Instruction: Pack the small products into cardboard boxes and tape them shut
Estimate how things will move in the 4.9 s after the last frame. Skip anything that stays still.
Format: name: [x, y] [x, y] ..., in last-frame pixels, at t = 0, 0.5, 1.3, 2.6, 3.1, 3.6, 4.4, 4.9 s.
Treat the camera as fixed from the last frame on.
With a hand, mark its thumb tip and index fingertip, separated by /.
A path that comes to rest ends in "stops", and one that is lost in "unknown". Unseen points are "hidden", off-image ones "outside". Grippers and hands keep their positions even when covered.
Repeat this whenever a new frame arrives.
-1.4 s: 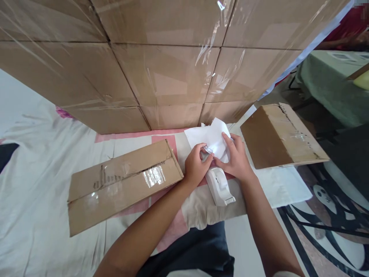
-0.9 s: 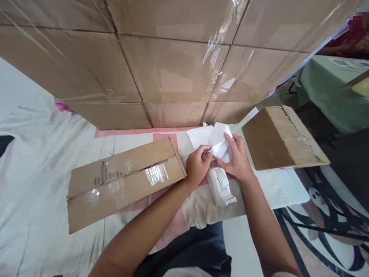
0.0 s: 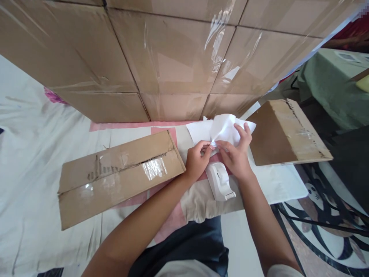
white label sheet: [227, 130] [219, 127] [212, 128] stops
left hand: [211, 146]/[213, 146] [212, 148]/[215, 147] [211, 147]/[214, 147] [214, 149]/[216, 151] [215, 149]/[217, 152] [215, 148]/[216, 152] [214, 149]/[214, 154] [213, 150]/[214, 155]
right hand: [221, 146]/[217, 142] [215, 148]/[213, 146] [213, 148]/[213, 145] [217, 149]/[216, 148] stops

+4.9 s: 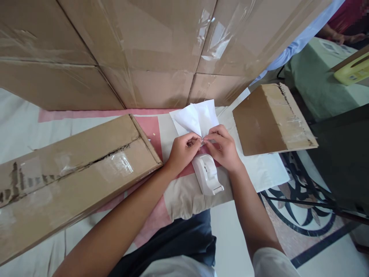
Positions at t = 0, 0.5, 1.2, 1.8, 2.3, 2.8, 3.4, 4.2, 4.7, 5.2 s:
long taped cardboard box: [76, 183] [76, 183] [76, 183] [76, 183] [76, 183] [76, 183] [76, 183] [76, 183] [99, 171] [68, 186]
white label sheet: [197, 119] [196, 119] [196, 119] [196, 119] [196, 118] [196, 118] [198, 119] [202, 120] [208, 122] [208, 122]
small white label sticker: hidden hidden hidden hidden hidden hidden [204, 140] [202, 140] [237, 135] [143, 170]
left hand: [200, 141]/[201, 147] [202, 142]/[203, 145] [200, 141]/[200, 144] [198, 140]/[199, 143] [199, 140]/[200, 144] [200, 140]/[200, 143] [200, 139]/[200, 143] [199, 141]/[197, 146] [144, 191]/[115, 162] outside
right hand: [207, 141]/[203, 141] [207, 140]/[204, 141] [205, 139]/[204, 140] [207, 136]/[207, 139] [201, 143]/[199, 132] [203, 144]/[202, 141] [209, 138]/[206, 138] [205, 141]/[200, 135] [242, 137]/[236, 142] [140, 164]/[158, 181]

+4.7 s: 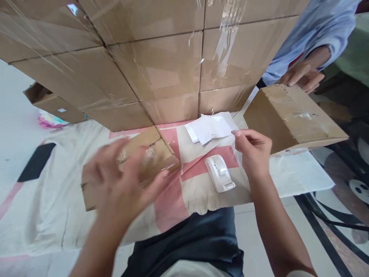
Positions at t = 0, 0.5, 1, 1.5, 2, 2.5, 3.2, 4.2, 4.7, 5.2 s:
long taped cardboard box: [138, 163] [121, 176] [127, 176] [137, 178] [135, 178] [134, 177] [133, 183] [137, 176] [295, 109] [262, 73]
small white label sticker: [234, 132] [163, 160] [159, 158] [170, 158] [170, 159] [169, 158] [171, 165] hidden hidden hidden
left hand: [163, 172]/[147, 150] [87, 213]/[84, 165] [103, 203]/[96, 162] [118, 202]/[112, 164] [118, 198]/[113, 162] [117, 196]/[113, 161] [116, 196]/[117, 161] unknown
right hand: [237, 133]/[235, 138] [161, 155]/[173, 170] [161, 158]/[173, 164] [167, 154]/[178, 162] [169, 152]/[180, 163] [166, 154]/[174, 161] [165, 158]/[182, 174] [174, 222]/[181, 150] [279, 131]/[350, 118] [253, 79]/[293, 46]

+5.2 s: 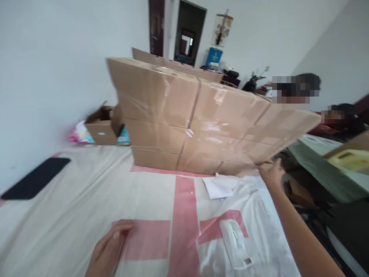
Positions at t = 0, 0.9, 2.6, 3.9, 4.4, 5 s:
small cardboard box with flaps: [105, 126] [107, 122] [176, 226] [169, 189] [176, 215] [168, 261]
pink wet wipes pack: [81, 134] [82, 128] hidden [180, 246] [192, 241] [216, 232]
left hand: [120, 233]/[129, 231] [86, 132]/[79, 135] unknown
right hand: [257, 164]/[279, 155] [86, 134]/[104, 132] outside [198, 266]/[178, 226] unknown

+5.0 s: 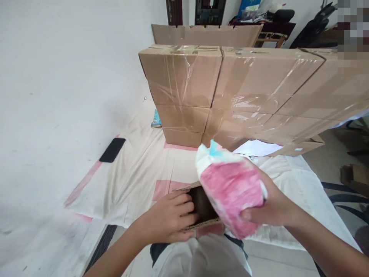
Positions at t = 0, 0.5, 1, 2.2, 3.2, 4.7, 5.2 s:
white tape dispenser: hidden hidden hidden hidden [257, 207] hidden [260, 214]
small cardboard box with flaps: [196, 206] [222, 206] [220, 206] [223, 204] [211, 198] stops
pink wet wipes pack: [231, 189] [223, 178] [208, 197] [213, 195] stops
left hand: [195, 232]/[196, 221] [187, 223]/[194, 226] [189, 222]/[192, 230] [195, 211]/[183, 180] [262, 245]/[284, 247] unknown
right hand: [233, 209]/[226, 157] [221, 189]/[221, 155] [220, 207]/[201, 187] [285, 247]/[264, 194] [270, 213]/[265, 218] [263, 232]/[271, 254] [258, 229]/[267, 248]

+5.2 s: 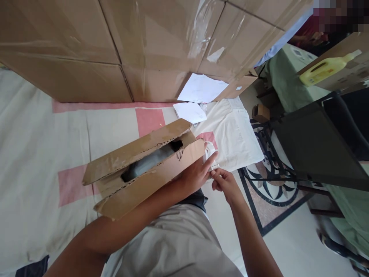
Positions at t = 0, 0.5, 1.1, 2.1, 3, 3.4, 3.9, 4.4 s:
small cardboard box with flaps: [147, 168] [147, 168] [147, 168] [158, 157] [157, 158] [153, 176] [148, 176] [147, 175]
strip of clear tape: [214, 171] [215, 178] [189, 211] [117, 165] [119, 161] [114, 169] stops
left hand: [210, 169]/[217, 153] [211, 176]/[219, 162] [186, 220]/[189, 220] [122, 171]/[114, 162] [119, 148]/[118, 152] [120, 149]/[124, 152] [110, 151]/[121, 153] [105, 151]/[118, 152]
right hand: [210, 170]/[217, 181] [217, 185]/[216, 193] [187, 206]/[194, 213] [139, 194]/[136, 161] [154, 188]/[145, 165] [186, 193]/[200, 146] [220, 149]/[216, 140] [197, 127]/[198, 126]

